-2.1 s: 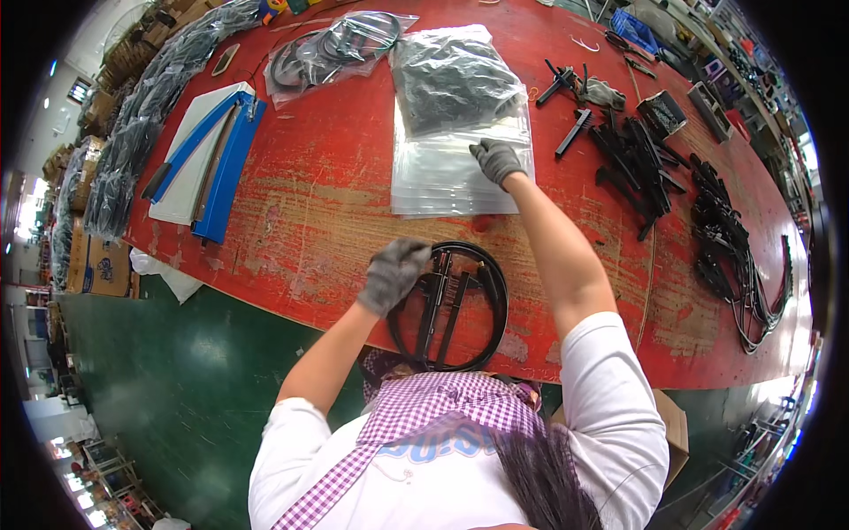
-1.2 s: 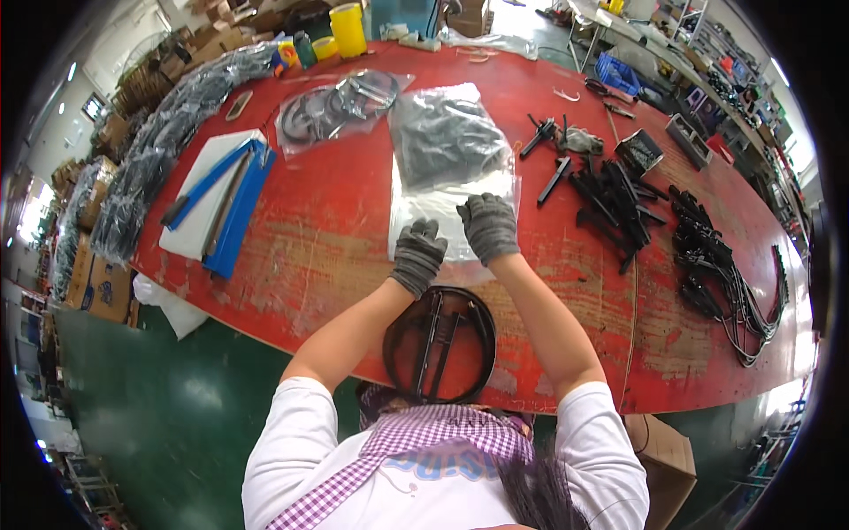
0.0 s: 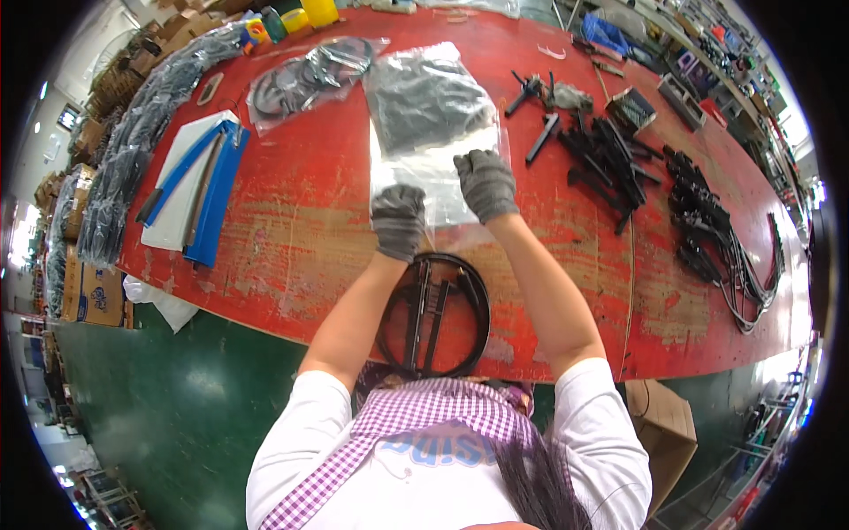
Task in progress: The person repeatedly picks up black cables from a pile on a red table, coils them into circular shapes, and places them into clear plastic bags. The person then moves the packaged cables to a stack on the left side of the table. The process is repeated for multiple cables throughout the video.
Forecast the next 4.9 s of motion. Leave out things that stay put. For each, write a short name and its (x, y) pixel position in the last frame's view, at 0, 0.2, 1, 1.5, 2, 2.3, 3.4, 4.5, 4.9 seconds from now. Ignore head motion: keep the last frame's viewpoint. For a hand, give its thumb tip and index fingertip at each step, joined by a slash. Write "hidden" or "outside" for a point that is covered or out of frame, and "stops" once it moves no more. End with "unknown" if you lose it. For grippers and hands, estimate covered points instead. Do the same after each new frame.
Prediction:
black cable with electrode holder: (432, 315) (432, 315) (432, 315) (432, 315) (432, 315) (411, 314) (286, 89) stops
clear plastic bag: (440, 183) (436, 190) (433, 188) (441, 208) (440, 297) (417, 309) (286, 91) stops
black wire brush hammer: (435, 325) (435, 325) (435, 325) (435, 325) (435, 325) (416, 318) hidden hidden hidden
black cable with electrode holder: hidden hidden hidden hidden hidden hidden (699, 254) (707, 251) (703, 275)
left hand: (418, 199)/(416, 196) (414, 208)/(413, 202) (416, 203)/(422, 195) (391, 228)/(389, 210) (385, 331)/(389, 311) (379, 375)/(381, 355) (351, 280)/(355, 271) (445, 328)/(440, 294) (451, 325)/(447, 292)
right hand: (459, 159)/(469, 163) (461, 158)/(470, 163) (446, 196)/(453, 184) (500, 242)/(499, 229) (481, 362)/(474, 342) (477, 366)/(459, 353) (478, 220)/(474, 210) (674, 266)/(689, 252) (666, 292)/(673, 281)

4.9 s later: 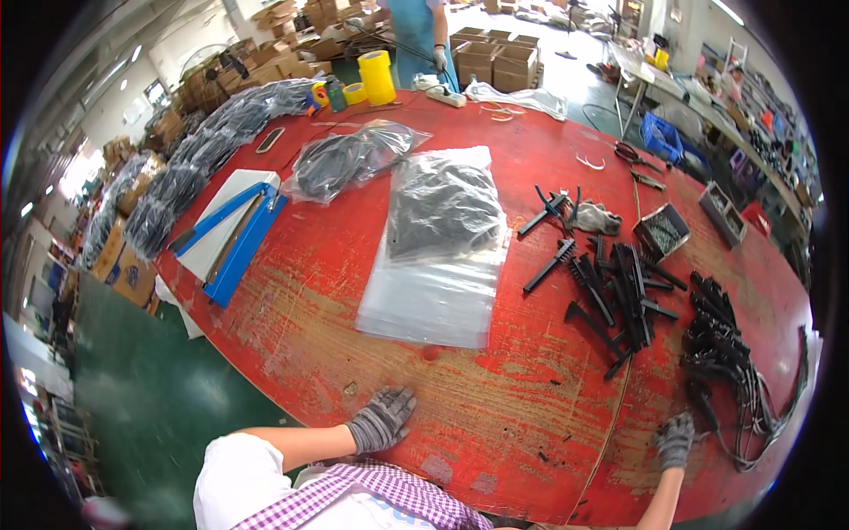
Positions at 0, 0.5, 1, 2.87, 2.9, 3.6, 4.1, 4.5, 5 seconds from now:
black cable with electrode holder: (692, 431) (461, 490) (443, 484) (295, 429) (304, 429) (391, 419) (399, 419) (392, 417) (388, 415)
black wire brush hammer: (593, 330) (593, 330) (593, 330) (593, 330) (593, 330) (593, 330) (593, 330) (593, 330) (465, 392)
left hand: (407, 431)/(413, 401) (517, 416)/(519, 406) (545, 463)/(529, 468) (356, 360)/(372, 349) (354, 355)/(370, 350) (401, 471)/(405, 453) (407, 414)/(405, 370) (382, 406)/(378, 373) (383, 406)/(377, 373)
right hand: (659, 436)/(669, 425) (435, 454)/(451, 445) (369, 467)/(367, 457) (373, 367)/(399, 354) (390, 362)/(418, 350) (465, 415)/(483, 400) (450, 413)/(461, 388) (536, 371)/(557, 353) (483, 412)/(474, 422)

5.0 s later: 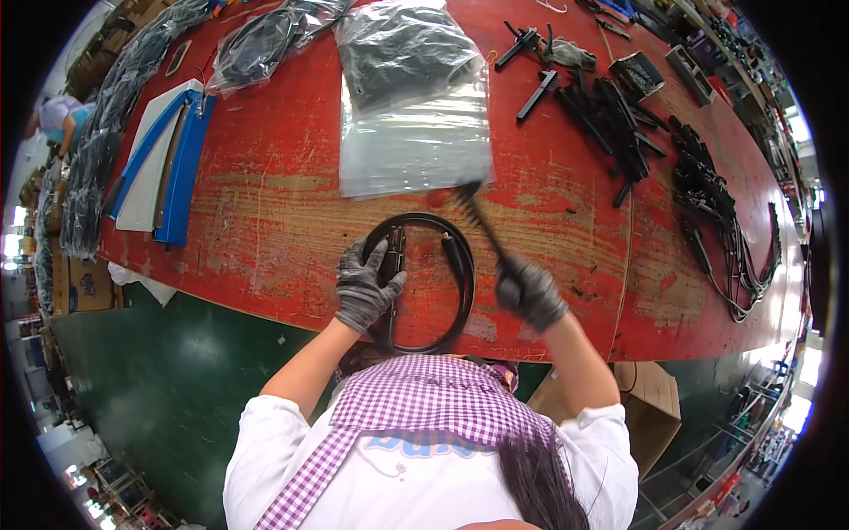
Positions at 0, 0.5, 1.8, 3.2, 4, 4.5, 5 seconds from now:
black cable with electrode holder: (419, 282) (418, 287) (413, 287) (402, 287) (262, 33) (273, 34) (273, 34)
black wire brush hammer: (488, 235) (425, 286) (425, 286) (403, 288) hidden hidden hidden
clear plastic bag: (415, 143) (415, 143) (418, 158) (408, 276) (264, 33) (273, 35) (273, 35)
left hand: (399, 277)/(382, 241) (403, 283)/(388, 250) (376, 178)/(358, 168) (353, 360)/(349, 349) (136, 104)/(137, 97) (406, 271)/(408, 272) (381, 298)/(384, 292)
right hand: (511, 253)/(504, 266) (438, 200)/(441, 196) (443, 157)/(452, 154) (464, 352)/(449, 333) (299, 33)/(292, 17) (548, 219)/(550, 216) (691, 235)/(697, 233)

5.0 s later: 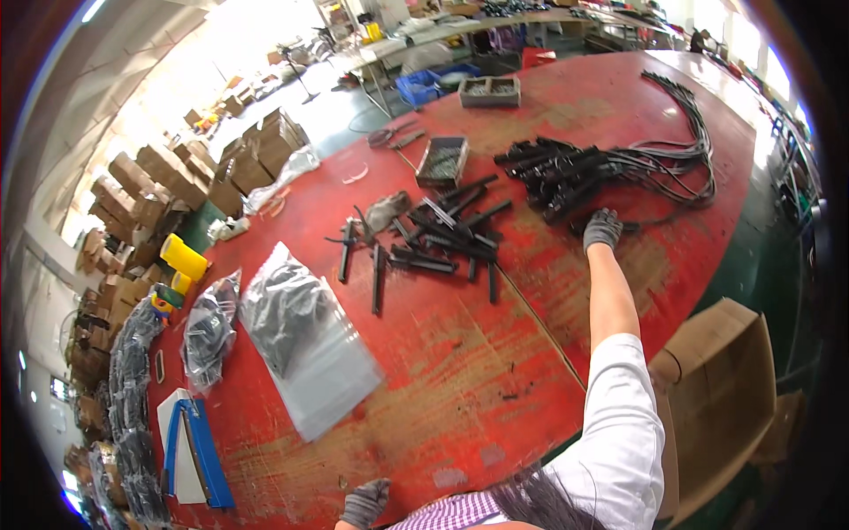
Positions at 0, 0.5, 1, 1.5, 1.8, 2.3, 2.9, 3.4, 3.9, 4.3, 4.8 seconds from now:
black cable with electrode holder: (610, 228) (610, 267) (482, 431) (294, 418) (326, 493) (262, 479) (264, 491) (351, 454) (382, 463) (392, 466) (394, 467)
left hand: (386, 491)/(387, 485) (393, 461)/(396, 455) (498, 411)/(504, 410) (229, 456)/(231, 469) (256, 475)/(270, 481) (198, 482)/(209, 493) (255, 450)/(279, 462) (425, 482)/(412, 472) (365, 467)/(326, 455) (382, 469)/(350, 447) (383, 473)/(352, 455)
right hand: (595, 220)/(601, 210) (592, 284)/(589, 272) (397, 497)/(398, 483) (513, 342)/(524, 336) (421, 483)/(431, 469) (532, 374)/(536, 369) (288, 461)/(286, 443) (372, 383)/(352, 409) (409, 426)/(395, 409) (424, 441)/(411, 419) (380, 298)/(387, 287)

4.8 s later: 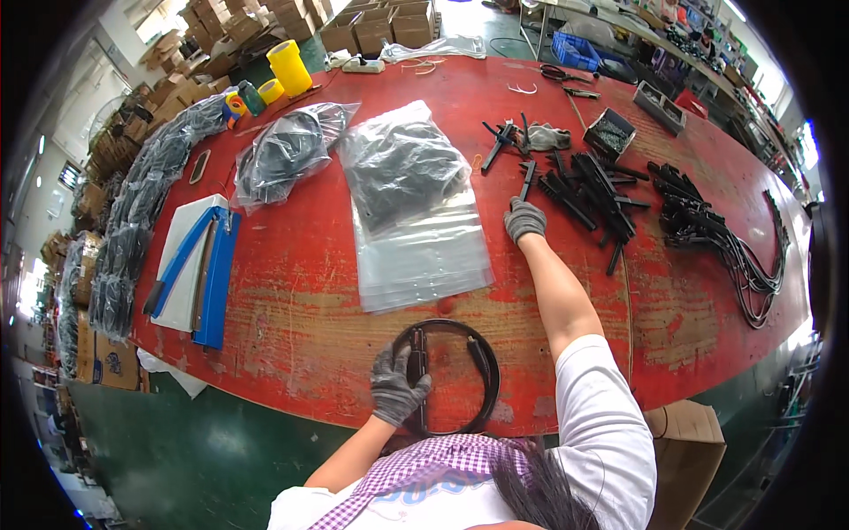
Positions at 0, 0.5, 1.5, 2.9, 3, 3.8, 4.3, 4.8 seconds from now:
black cable with electrode holder: (444, 378) (445, 379) (448, 381) (441, 384) (441, 384) (402, 405) (266, 264) (273, 246)
black wire brush hammer: (525, 185) (454, 385) (442, 378) (442, 378) (442, 378) (396, 406) hidden hidden
clear plastic bag: (421, 252) (421, 252) (412, 250) (429, 274) (433, 279) (407, 406) (263, 264) (274, 251)
left hand: (426, 378)/(405, 347) (425, 382)/(404, 347) (428, 386)/(407, 357) (374, 299)/(374, 285) (380, 304)/(384, 277) (326, 445)/(335, 439) (179, 291)/(175, 278) (314, 358)/(317, 350)
right hand: (505, 208)/(514, 202) (471, 420)/(462, 399) (424, 267)/(431, 255) (477, 289)/(480, 283) (487, 294)/(478, 277) (485, 437)/(462, 430) (299, 248)/(294, 237) (557, 261)/(557, 258)

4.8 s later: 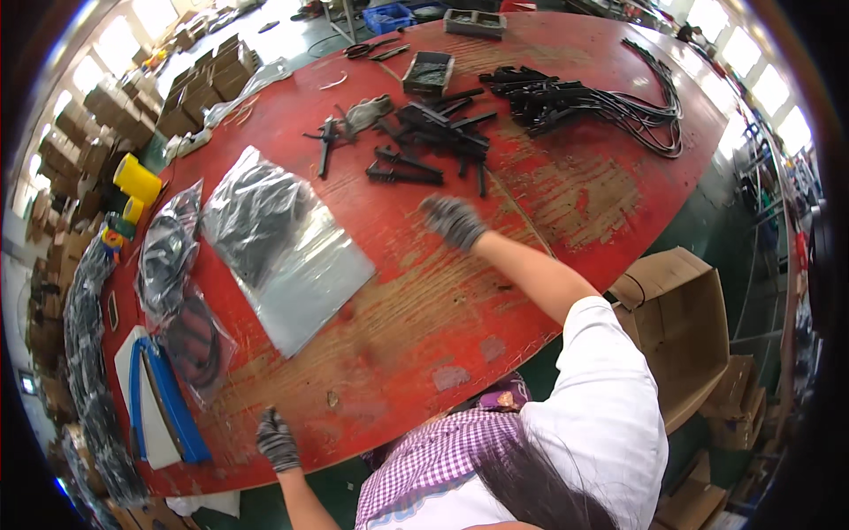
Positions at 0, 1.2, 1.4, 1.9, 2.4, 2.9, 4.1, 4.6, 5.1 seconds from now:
black cable with electrode holder: hidden (558, 224) (507, 281) (399, 309) (364, 365) (272, 379) (378, 369) (385, 372) (386, 376)
left hand: (274, 417)/(273, 409) (372, 304)/(375, 301) (440, 260)/(442, 259) (306, 373)/(311, 384) (318, 388)/(319, 383) (180, 407)/(201, 423) (357, 384)/(325, 373) (372, 376)/(337, 354) (373, 385)/(338, 367)
right hand: (428, 213)/(427, 210) (516, 270)/(517, 253) (453, 359)/(449, 349) (450, 296)/(448, 277) (380, 401)/(387, 372) (466, 323)/(479, 307) (401, 331)/(387, 311) (409, 338)/(394, 319) (402, 197)/(411, 194)

